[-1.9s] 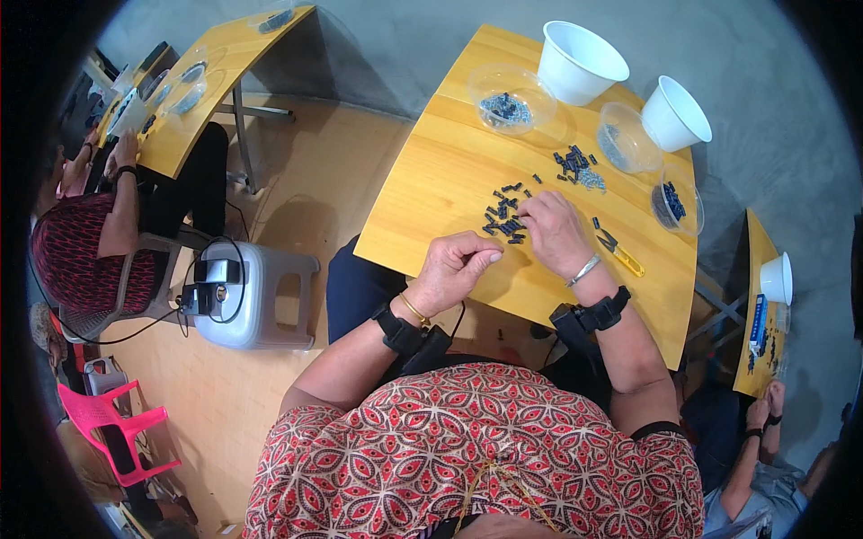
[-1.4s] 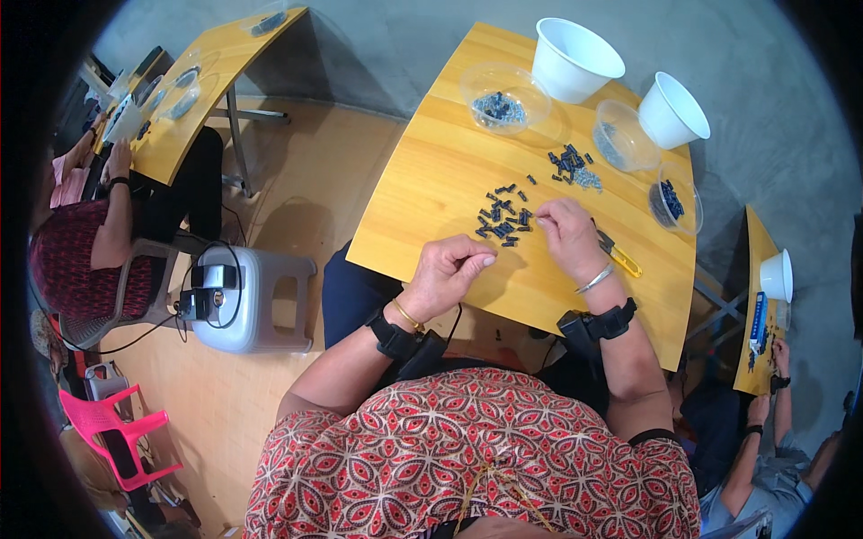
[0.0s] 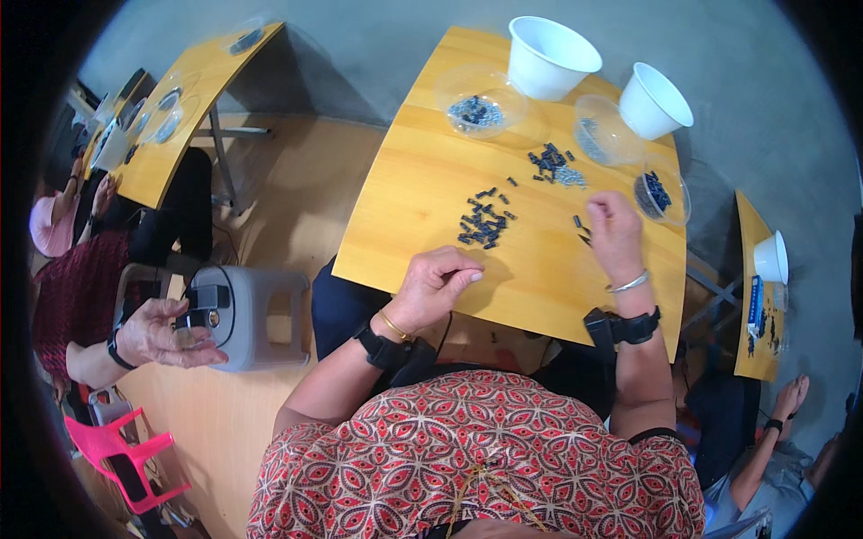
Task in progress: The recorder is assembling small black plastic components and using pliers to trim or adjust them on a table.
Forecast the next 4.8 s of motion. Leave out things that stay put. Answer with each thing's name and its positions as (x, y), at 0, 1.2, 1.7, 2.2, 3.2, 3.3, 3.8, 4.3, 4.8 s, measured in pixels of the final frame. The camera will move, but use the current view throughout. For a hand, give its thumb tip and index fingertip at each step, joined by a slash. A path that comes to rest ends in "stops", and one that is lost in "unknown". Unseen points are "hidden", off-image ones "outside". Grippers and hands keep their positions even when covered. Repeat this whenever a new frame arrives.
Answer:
yellow-handled snips: (588, 240) (342, 227) (180, 252) hidden hidden hidden hidden hidden hidden
small black plastic component: (577, 221) (577, 221) (577, 221) (572, 219) (547, 259) (543, 256) (532, 253) (533, 256) (491, 262)
left hand: (475, 278)/(477, 275) (329, 235)/(347, 230) (189, 264)/(195, 244) (164, 270)/(166, 238) (526, 254)/(536, 253) (521, 254)/(533, 251) (517, 256)/(527, 247) (521, 260)/(527, 247) (488, 270)/(495, 262)
right hand: (586, 215)/(590, 210) (502, 268)/(497, 259) (601, 221)/(601, 219) (573, 221)/(577, 217) (545, 261)/(546, 251) (545, 260)/(545, 248) (539, 256)/(540, 246) (536, 261)/(541, 256) (527, 224)/(527, 218)

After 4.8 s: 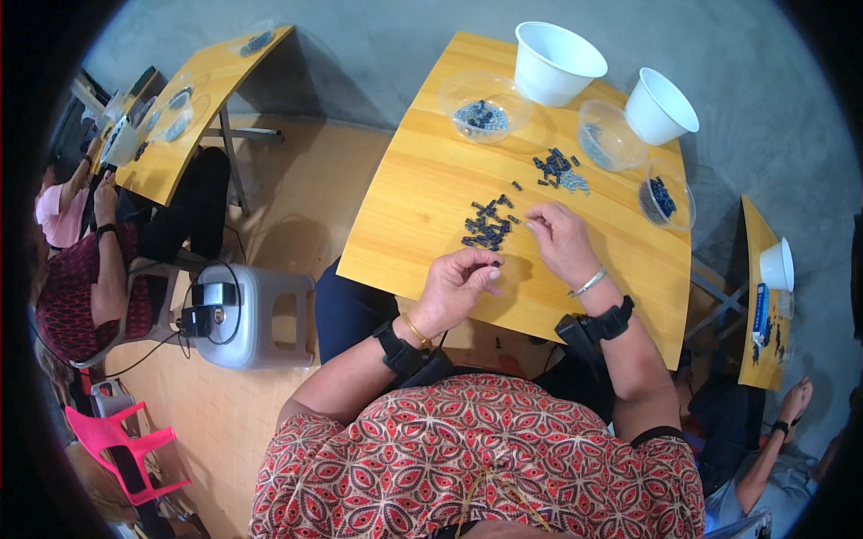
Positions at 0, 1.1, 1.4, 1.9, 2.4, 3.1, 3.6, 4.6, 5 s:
small black plastic component: (495, 264) (520, 321) (510, 308) (492, 266) (494, 268) (516, 337) (525, 358) (517, 339) (506, 317)
small black plastic component: (526, 218) (540, 379) (569, 258) (561, 217) stops
left hand: (492, 272)/(500, 264) (505, 301)/(517, 290) (497, 295)/(505, 285) (479, 272)/(486, 267) (481, 275)/(487, 270) (503, 307)/(515, 295) (513, 319)/(521, 306) (505, 302)/(511, 300) (502, 294)/(507, 292)
right hand: (533, 228)/(532, 221) (538, 303)/(544, 301) (558, 241)/(562, 239) (600, 205)/(601, 202) (587, 204)/(590, 203) (544, 302)/(543, 297) (541, 313)/(545, 312) (526, 330)/(529, 283) (505, 331)/(509, 276)

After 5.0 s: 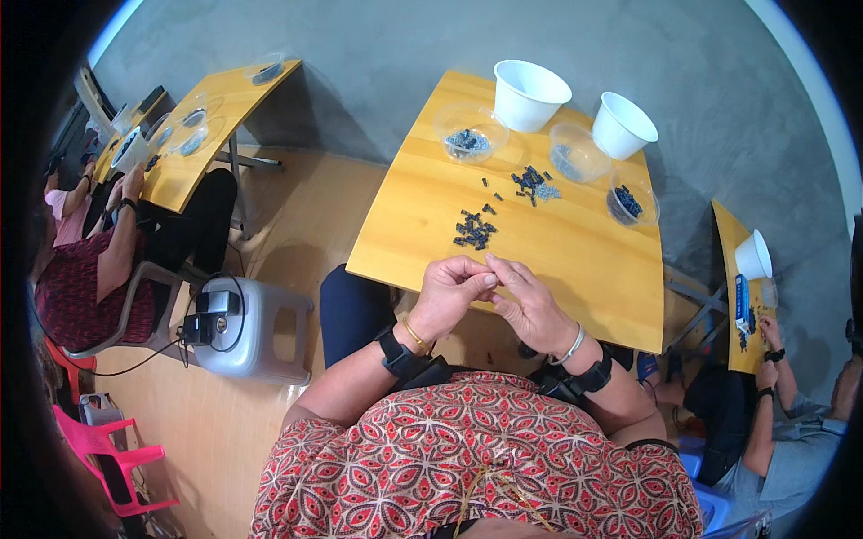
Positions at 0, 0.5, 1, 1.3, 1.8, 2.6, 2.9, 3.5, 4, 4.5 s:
yellow-handled snips: hidden hidden hidden hidden hidden (282, 232) (289, 229) (303, 224) (594, 211) (602, 241)
small black plastic component: (492, 274) (479, 263) (484, 262) (492, 272) (477, 275) hidden hidden hidden (467, 278) (500, 270)
small black plastic component: (533, 201) (522, 194) (520, 246) (507, 277) (480, 277) hidden hidden hidden (473, 270) (512, 267)
left hand: (488, 278)/(493, 277) (471, 269)/(474, 266) (474, 269)/(482, 263) (482, 279)/(490, 271) (468, 278)/(477, 276) (432, 305)/(440, 289) (430, 320)/(436, 300) (432, 300)/(440, 286) (459, 280)/(467, 277) (487, 275)/(494, 269)
right hand: (493, 305)/(493, 257) (530, 203)/(540, 206) (528, 248)/(527, 247) (513, 279)/(511, 274) (486, 278)/(485, 276) (272, 251)/(277, 189) (247, 266)/(237, 211) (320, 245)/(315, 236) (588, 223)/(589, 209) (554, 257)/(553, 254)

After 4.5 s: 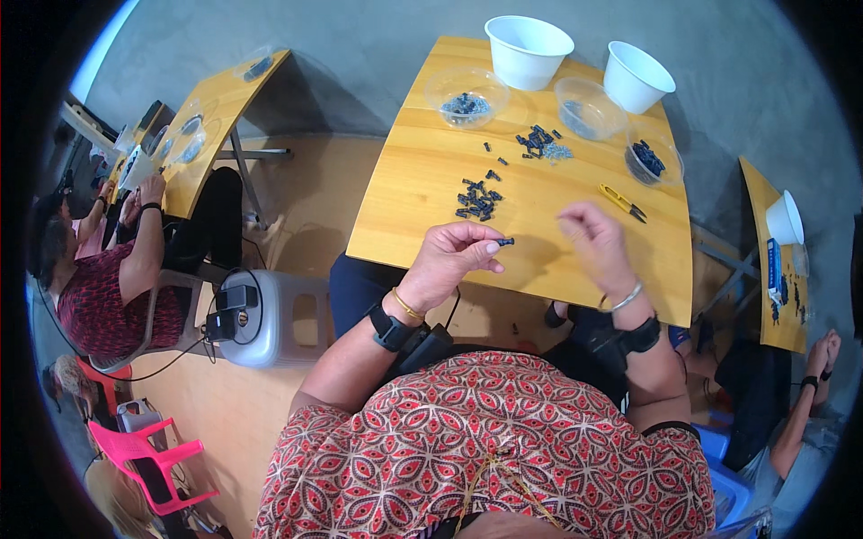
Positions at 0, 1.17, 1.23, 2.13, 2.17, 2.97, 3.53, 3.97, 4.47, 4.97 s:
small black plastic component: (504, 243) (519, 252) (518, 251) (521, 239) (521, 238) (507, 229) (515, 235) (524, 235) (524, 242) (522, 233)
small black plastic component: (511, 241) (523, 254) (522, 252) (529, 240) (528, 240) (511, 230) (522, 236) (527, 237) (528, 243) (527, 234)
left hand: (490, 249)/(499, 241) (511, 258)/(515, 254) (511, 256)/(515, 253) (506, 237)/(517, 239) (506, 238)/(518, 240) (497, 232)/(508, 231) (504, 237)/(509, 233) (520, 243)/(522, 237) (518, 250)/(519, 247) (513, 251)/(512, 256)
right hand: (566, 224)/(564, 220) (527, 263)/(529, 261) (527, 262)/(530, 260) (533, 240)/(532, 241) (533, 241)/(533, 241) (517, 227)/(519, 232) (522, 248)/(522, 241) (530, 252)/(530, 248) (539, 211)/(535, 205) (522, 219)/(520, 224)

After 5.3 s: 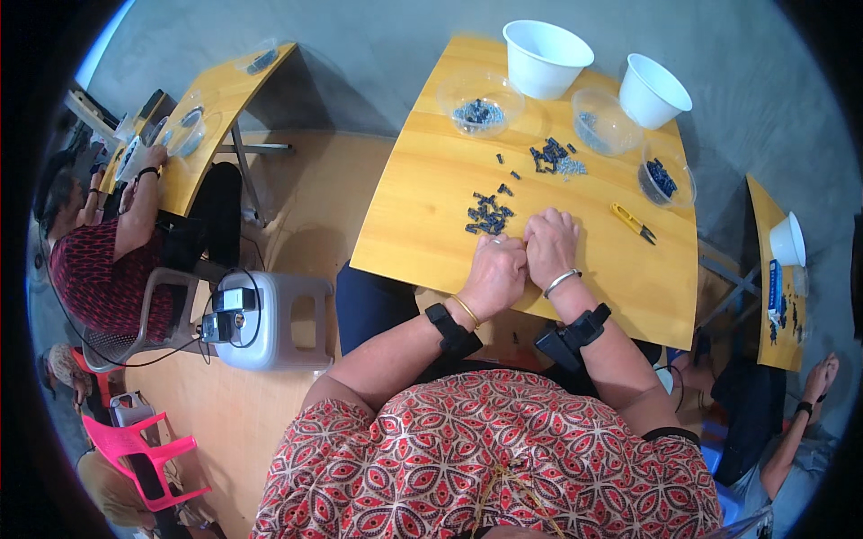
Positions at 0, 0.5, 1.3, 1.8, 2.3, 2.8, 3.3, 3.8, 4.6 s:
small black plastic component: (534, 246) (532, 235) (537, 250) (559, 248) hidden hidden hidden hidden hidden
small black plastic component: (538, 248) (537, 238) (545, 250) (563, 249) hidden hidden hidden hidden hidden
small black plastic component: hidden hidden hidden hidden hidden hidden (546, 169) (519, 248) (518, 251)
left hand: (518, 268)/(517, 272) (522, 236)/(525, 241) (525, 258)/(529, 254) (525, 266)/(530, 263) (517, 264)/(523, 260) (511, 261)/(519, 258) (513, 261)/(521, 258) (509, 248)/(516, 242) (511, 256)/(518, 252)
right hand: (530, 237)/(529, 241) (539, 252)/(542, 241) (547, 255)/(547, 252) (569, 251)/(567, 248) (609, 174)/(607, 170) (553, 163)/(551, 160) (547, 176)/(547, 172) (521, 253)/(521, 246) (571, 190)/(570, 185)

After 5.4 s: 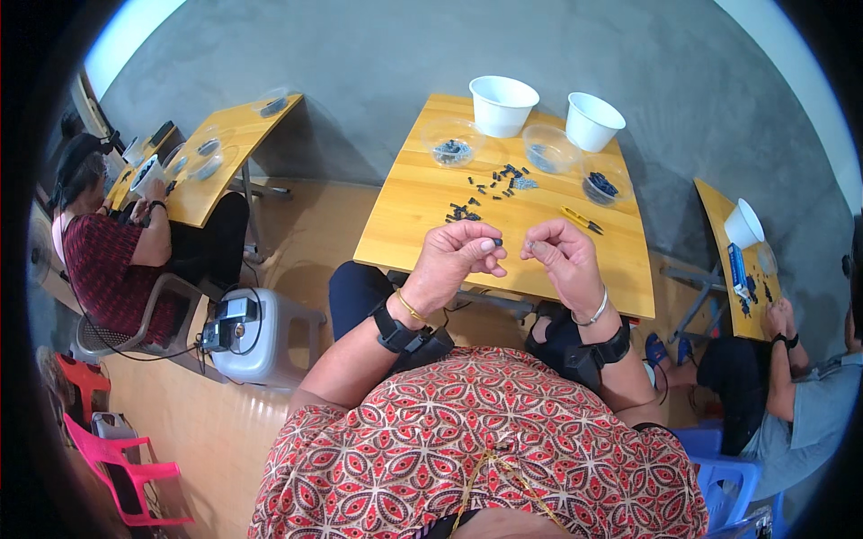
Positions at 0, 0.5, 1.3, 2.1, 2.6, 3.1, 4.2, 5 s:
small black plastic component: (498, 243) (497, 246) (490, 248) (492, 245) (492, 245) (498, 251) hidden (466, 235)
left hand: (486, 244)/(497, 237) (483, 246)/(494, 240) (490, 257)/(493, 243) (489, 254)/(493, 248) (488, 255)/(490, 251) (492, 259)/(495, 258) (484, 257)/(485, 259) (460, 242)/(465, 236)
right hand: (530, 248)/(531, 241) (506, 245)/(508, 240) (503, 253)/(501, 249) (502, 244)/(504, 242) (502, 244)/(502, 241) (501, 253)/(505, 252) (481, 275)/(482, 240) (498, 212)/(500, 209)

